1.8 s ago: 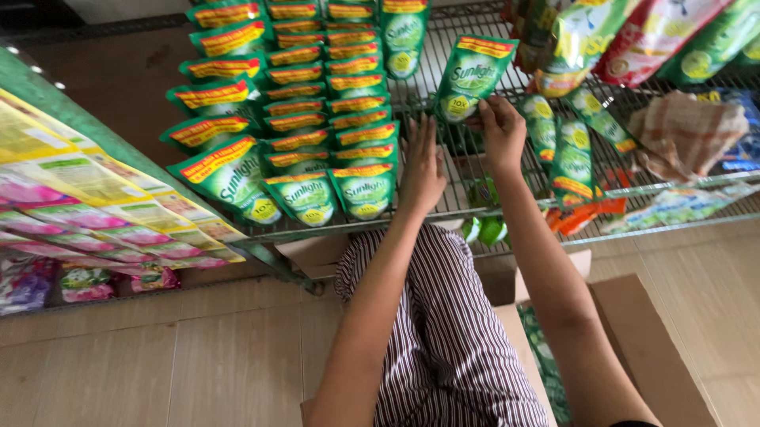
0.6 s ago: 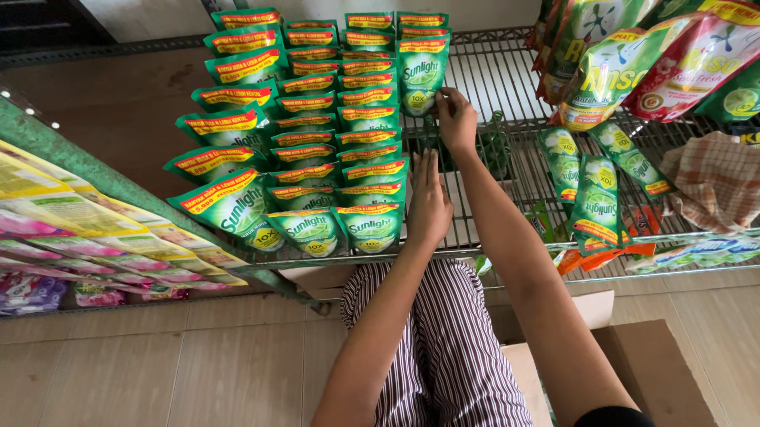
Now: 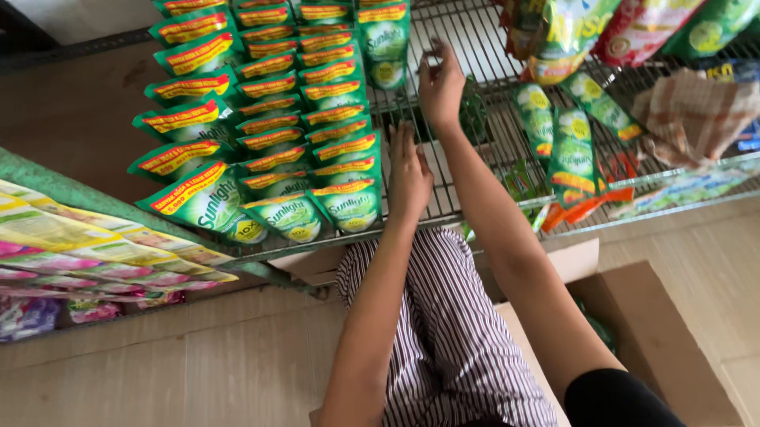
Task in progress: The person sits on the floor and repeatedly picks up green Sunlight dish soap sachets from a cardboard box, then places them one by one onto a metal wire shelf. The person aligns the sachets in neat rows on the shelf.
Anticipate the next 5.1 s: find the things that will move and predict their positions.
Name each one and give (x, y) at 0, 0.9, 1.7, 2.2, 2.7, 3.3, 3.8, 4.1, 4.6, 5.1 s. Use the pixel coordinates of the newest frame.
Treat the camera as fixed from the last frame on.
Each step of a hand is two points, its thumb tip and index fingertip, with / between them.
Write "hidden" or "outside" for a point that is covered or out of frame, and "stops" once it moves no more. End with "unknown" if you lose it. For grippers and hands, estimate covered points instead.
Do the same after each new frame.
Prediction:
green Sunlight dish soap sachet: (574, 151) (563, 150) (451, 144) (449, 132) (448, 132) (469, 122) (385, 44) (378, 60) (378, 59) (377, 73)
left hand: (420, 151)/(408, 127) (425, 163)/(409, 132) (445, 176)/(436, 161) (433, 176)/(436, 157) (432, 176)/(436, 158) (436, 170)/(407, 133) (409, 152)/(388, 127) (407, 152)/(386, 126) (409, 153)/(389, 125) (411, 161)/(398, 137)
right hand: (424, 59)/(434, 39) (562, 155)/(567, 170) (512, 140)/(501, 139) (469, 160)/(469, 158) (469, 164)/(469, 157) (485, 143)/(478, 142) (407, 64)/(403, 64) (398, 76)/(397, 78) (398, 75)/(397, 76) (430, 99)/(441, 84)

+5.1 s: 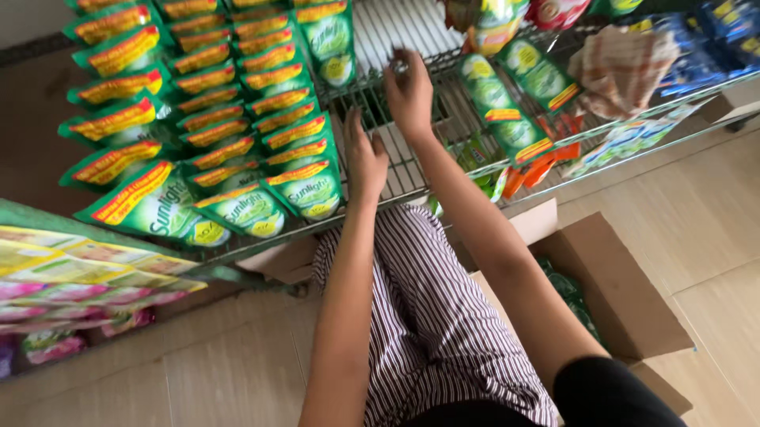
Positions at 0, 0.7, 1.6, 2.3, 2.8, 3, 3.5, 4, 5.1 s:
green Sunlight dish soap sachet: (488, 89) (490, 93) (414, 114) (393, 91) (408, 94) (412, 98) (408, 87) (322, 44) (330, 67)
left hand: (374, 135)/(357, 111) (386, 134)/(377, 118) (405, 149)/(396, 132) (403, 142)/(394, 130) (401, 143)/(395, 126) (395, 136)/(387, 130) (371, 119)/(358, 97) (354, 127)/(334, 92) (393, 139)/(385, 102)
right hand: (385, 67)/(393, 49) (495, 77)/(501, 83) (438, 137)/(441, 110) (429, 119)/(432, 117) (429, 116)/(427, 109) (431, 114)/(428, 112) (429, 102)/(426, 101) (345, 55)/(344, 53) (426, 98)/(422, 98)

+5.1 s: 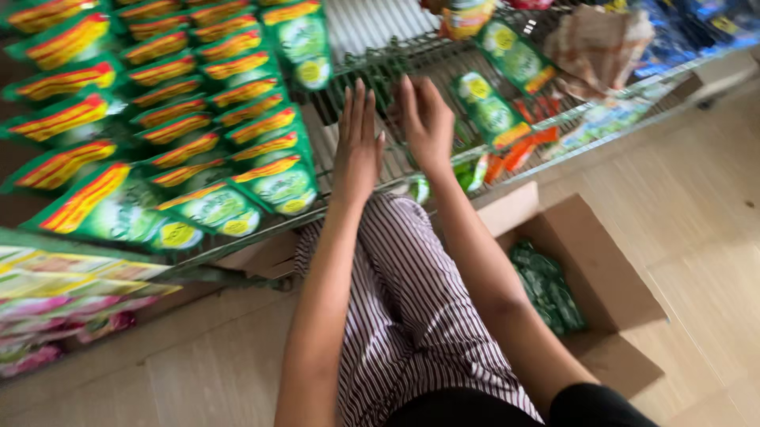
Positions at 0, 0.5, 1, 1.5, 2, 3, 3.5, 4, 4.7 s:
green Sunlight dish soap sachet: (490, 111) (495, 112) (454, 208) (386, 187) (395, 159) (388, 190) (404, 210) (413, 168) (319, 50)
left hand: (377, 133)/(367, 95) (445, 194)/(445, 157) (409, 235)/(386, 184) (377, 244)/(383, 229) (362, 241)/(362, 215) (343, 242)/(347, 230) (365, 242)/(363, 229) (371, 195)/(371, 186) (349, 159)/(321, 122)
right hand: (409, 89)/(405, 90) (505, 133)/(510, 137) (488, 187)/(491, 182) (466, 183)/(457, 156) (408, 230)/(403, 217) (401, 241)/(403, 239) (412, 231)/(408, 230) (429, 188)/(419, 190) (344, 64)/(339, 70)

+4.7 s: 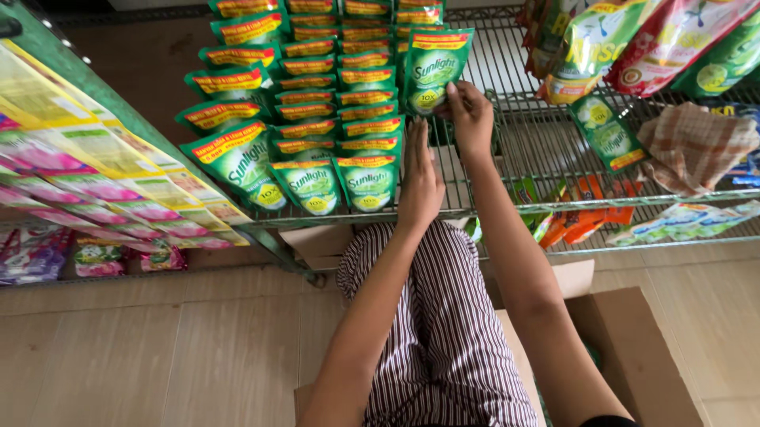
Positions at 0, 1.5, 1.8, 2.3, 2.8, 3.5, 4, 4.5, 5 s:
green Sunlight dish soap sachet: (435, 71) (418, 88) stops
green Sunlight dish soap sachet: (607, 133) (607, 133) (607, 133) (600, 127) (564, 162) (470, 209) (469, 210) (465, 233) (470, 236)
left hand: (430, 164)/(420, 124) (442, 179)/(454, 133) (441, 166)/(447, 137) (444, 162)/(447, 139) (470, 204)/(487, 199) (456, 234)/(440, 220) (445, 238)/(452, 252) (437, 236)/(453, 237) (446, 230)/(450, 224)
right hand: (451, 88)/(444, 92) (451, 128)/(471, 111) (573, 150)/(591, 136) (593, 163)/(592, 157) (609, 160)/(596, 139) (489, 226)/(478, 238) (499, 227)/(489, 241) (482, 258)/(476, 273) (489, 240)/(483, 245)

